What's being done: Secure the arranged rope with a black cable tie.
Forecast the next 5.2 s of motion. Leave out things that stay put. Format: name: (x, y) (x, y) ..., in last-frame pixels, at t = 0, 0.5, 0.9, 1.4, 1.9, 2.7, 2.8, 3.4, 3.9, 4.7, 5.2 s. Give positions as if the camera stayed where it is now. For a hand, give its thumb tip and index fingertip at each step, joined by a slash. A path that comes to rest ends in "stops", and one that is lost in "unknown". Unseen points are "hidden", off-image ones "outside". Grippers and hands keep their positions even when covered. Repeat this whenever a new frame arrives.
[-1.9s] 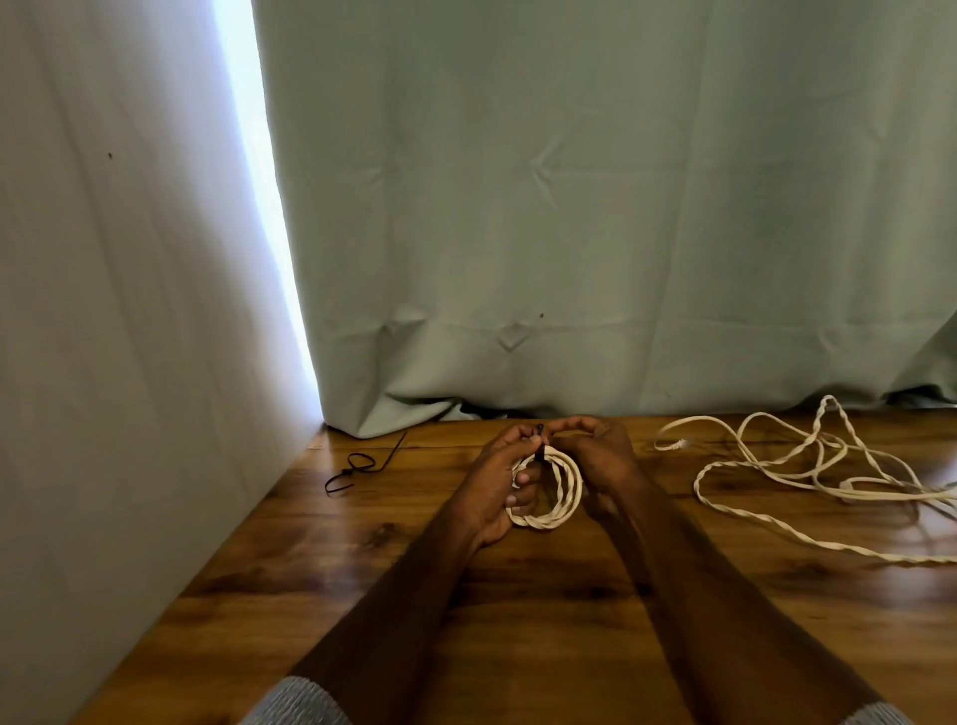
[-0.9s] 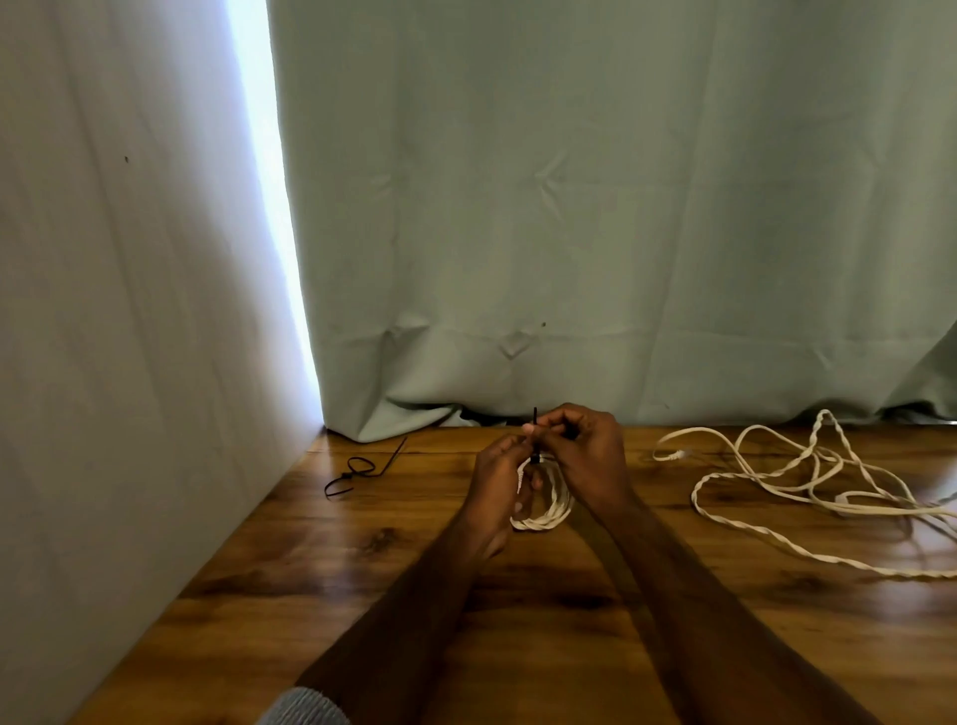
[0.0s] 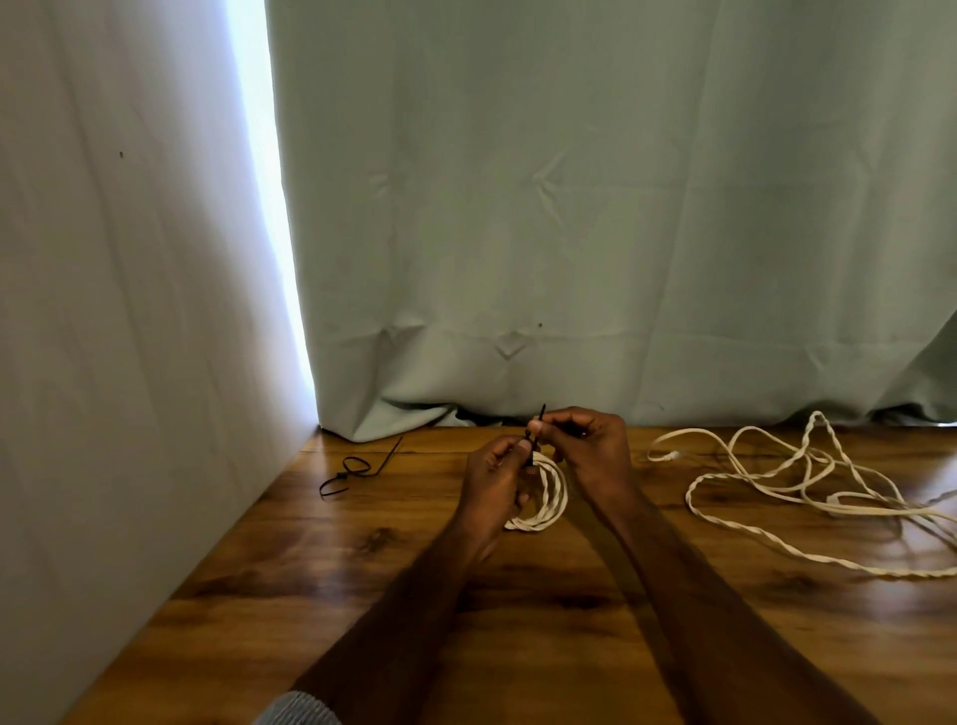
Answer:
black cable tie: (535, 432) (525, 448) (540, 445) (540, 447) (542, 448) (541, 451) (541, 451) (540, 454) (538, 455) (545, 454) (549, 442)
left hand: (525, 444)/(537, 449) (522, 436)/(534, 438) (534, 447)/(540, 451) (532, 449)/(540, 454) (536, 450)/(545, 455) (536, 450)/(547, 457) (536, 451)/(546, 456) (535, 452)/(547, 458) (534, 453)/(546, 459) (540, 452)/(550, 462) (560, 461)/(547, 461)
right hand: (534, 427)/(534, 421) (517, 438)/(522, 432) (552, 419)/(555, 419) (544, 443)/(541, 436) (544, 446)/(541, 439) (542, 447)/(540, 443) (541, 447)/(539, 443) (540, 448)/(537, 441) (541, 446)/(537, 436) (546, 425)/(543, 424) (561, 407)/(557, 411)

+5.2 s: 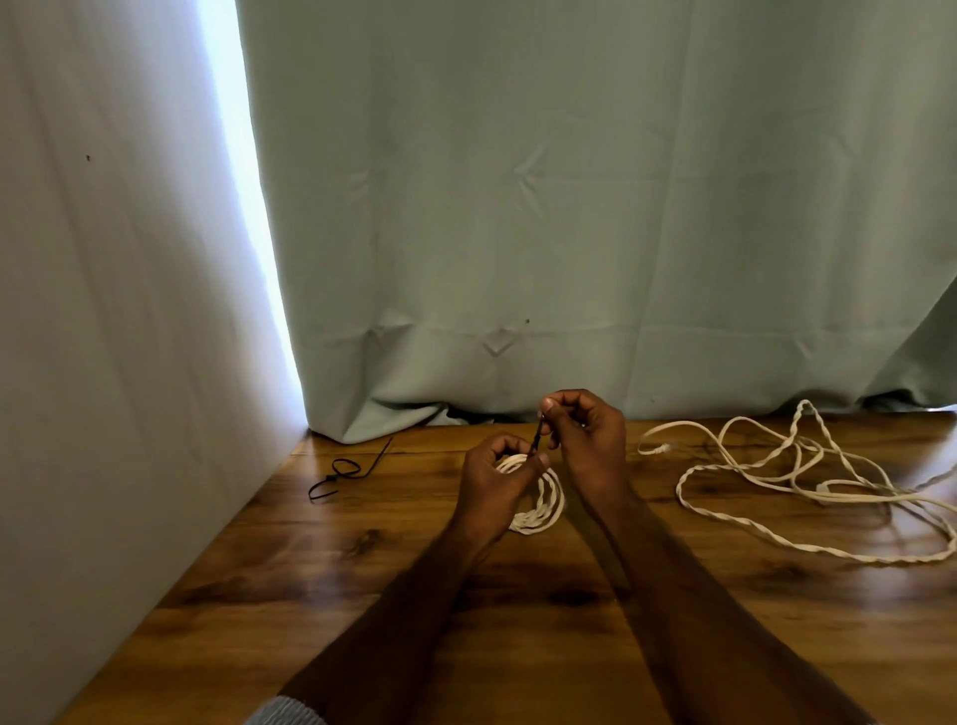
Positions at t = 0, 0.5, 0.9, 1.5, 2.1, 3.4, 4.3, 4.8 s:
coiled white rope: (531, 495) (540, 494) (545, 491) (524, 489) (514, 479) (503, 462) (420, 510) (296, 544)
black cable tie: (537, 438) (541, 437) (551, 431) (546, 428) (540, 426) (493, 480) (411, 568) (285, 612)
left hand: (548, 457)/(534, 458) (552, 456)/(548, 426) (556, 455)/(551, 450) (523, 441)/(531, 436) (532, 449)/(532, 435) (502, 471)/(501, 466) (264, 521)/(272, 512) (262, 519)/(263, 529)
right hand: (547, 403)/(543, 407) (546, 399)/(545, 401) (571, 389)/(567, 391) (519, 439)/(513, 426) (539, 419)/(529, 441) (501, 494)/(497, 451) (413, 546)/(412, 518) (286, 589)/(276, 552)

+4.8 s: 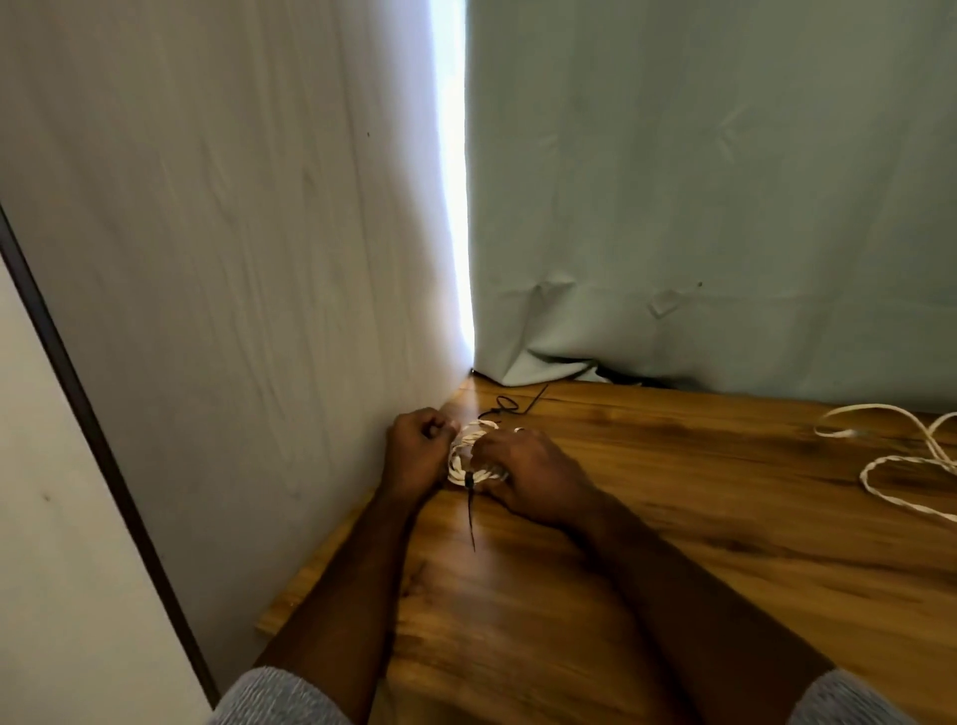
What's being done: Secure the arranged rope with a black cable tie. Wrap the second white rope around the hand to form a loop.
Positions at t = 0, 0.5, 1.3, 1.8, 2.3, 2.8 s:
long twisted white rope: (905, 486) (905, 486) outside outside outside outside
left hand: (454, 429)/(454, 437) (650, 404)/(642, 416) (906, 504)/(865, 498) (865, 429)/(872, 440) (832, 406)/(849, 405) (767, 422)/(789, 425)
right hand: (475, 483)/(467, 455) (685, 466)/(678, 460) (934, 504)/(941, 500) (944, 436)/(945, 414) (919, 492)/(905, 462) outside

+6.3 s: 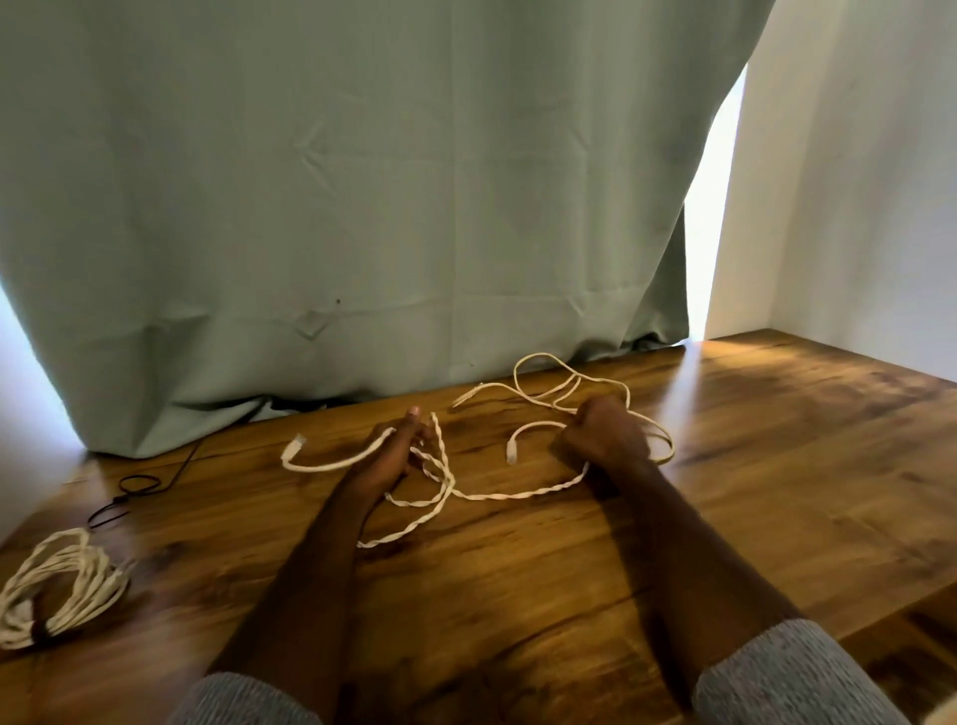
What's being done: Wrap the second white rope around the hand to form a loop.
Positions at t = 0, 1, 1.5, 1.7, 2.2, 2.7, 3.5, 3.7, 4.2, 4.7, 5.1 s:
long twisted white rope: (446, 486) (483, 489) (490, 480) (461, 484) (500, 434) (498, 446) (491, 458) (485, 447) (467, 462) (450, 484) (430, 481)
left hand: (417, 406)/(436, 440) (412, 405)/(436, 424) (416, 414)/(446, 420) (409, 381)/(463, 409) (406, 424)/(388, 420) (395, 394)/(404, 422) (351, 384)/(374, 380) (368, 392)/(391, 400) (389, 396)/(411, 463) (405, 406)/(404, 445) (384, 400)/(382, 435)
right hand: (562, 447)/(577, 441) (550, 431)/(552, 395) (417, 473)/(400, 417) (432, 430)/(426, 414) (494, 384)/(491, 393) (402, 393)/(399, 391) (391, 476)/(390, 467) (406, 496)/(404, 480) (400, 425)/(404, 418) (407, 409)/(395, 417) (402, 400)/(396, 407)

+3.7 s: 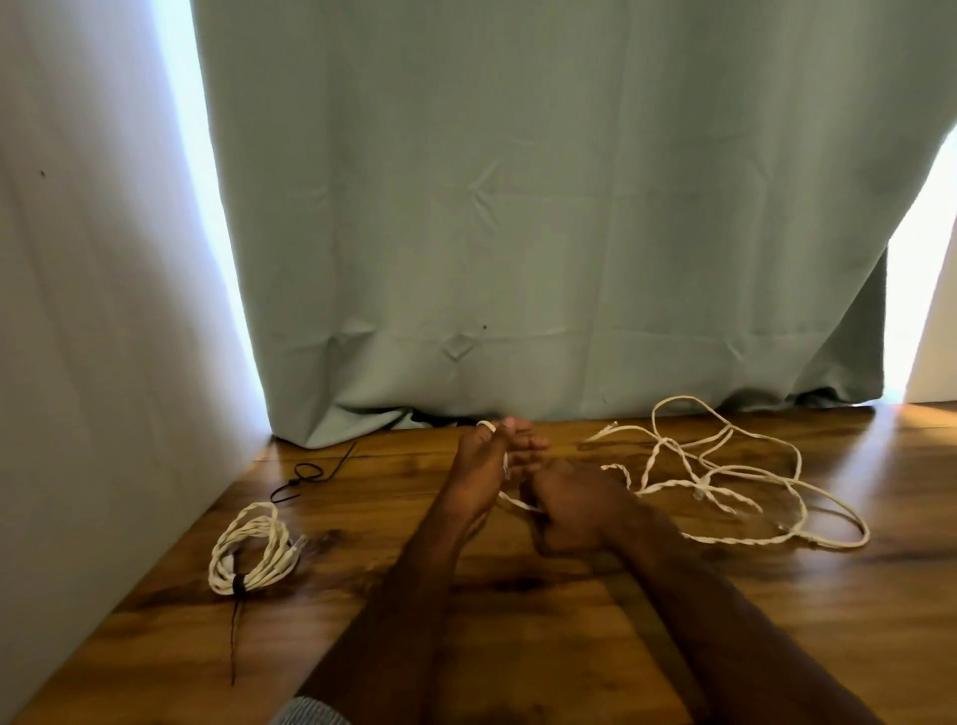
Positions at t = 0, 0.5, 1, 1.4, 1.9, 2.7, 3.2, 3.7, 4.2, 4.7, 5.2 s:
long twisted white rope: (628, 493) (610, 506) (591, 527) (569, 519) (546, 515) (500, 522) (435, 513) (475, 507) (631, 526) (526, 524) (504, 480)
left hand: (511, 418)/(531, 428) (532, 425)/(551, 496) (550, 438)/(547, 477) (529, 428)/(526, 464) (489, 404)/(527, 402) (530, 381)/(527, 363) (507, 399)/(522, 400) (492, 386)/(489, 391) (548, 436)/(553, 461) (547, 421)/(538, 462) (568, 418)/(550, 450)
right hand: (540, 529)/(538, 511) (545, 457)/(546, 449) (550, 440)/(537, 447) (546, 431)/(538, 437) (553, 493)/(542, 469) (576, 468)/(563, 429) (545, 523)/(529, 484) (526, 456)/(513, 474) (622, 443)/(627, 411) (594, 461)/(555, 439) (589, 427)/(591, 440)

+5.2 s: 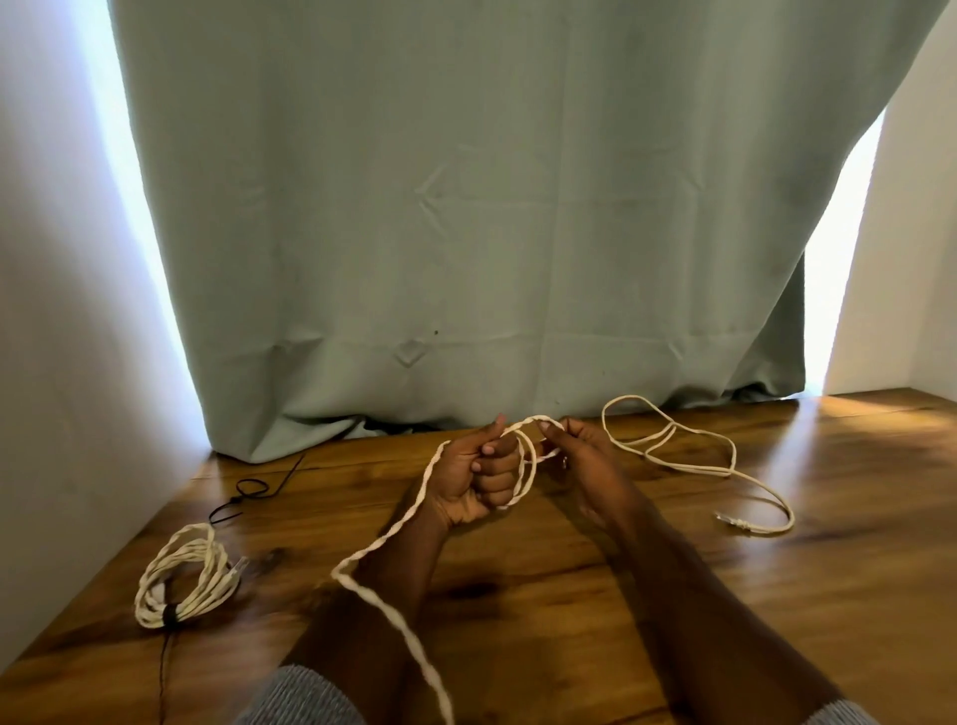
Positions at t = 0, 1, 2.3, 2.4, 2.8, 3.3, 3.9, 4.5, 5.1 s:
long twisted white rope: (456, 486) (538, 501) (541, 497) (548, 499) (523, 472) (499, 473) (417, 490) (436, 490) (535, 459)
left hand: (517, 422)/(500, 454) (512, 420)/(498, 442) (522, 407)/(568, 433) (538, 419)/(575, 441) (463, 371)/(490, 366) (481, 403)/(482, 403) (409, 410)/(415, 439) (403, 393)/(400, 417) (489, 434)/(490, 480)
right hand: (539, 429)/(541, 442) (545, 452)/(530, 389) (537, 432)/(532, 425) (534, 440)/(533, 427) (525, 460)/(515, 429) (526, 452)/(505, 407) (453, 611)/(429, 621) (491, 610)/(465, 623) (646, 425)/(631, 432)

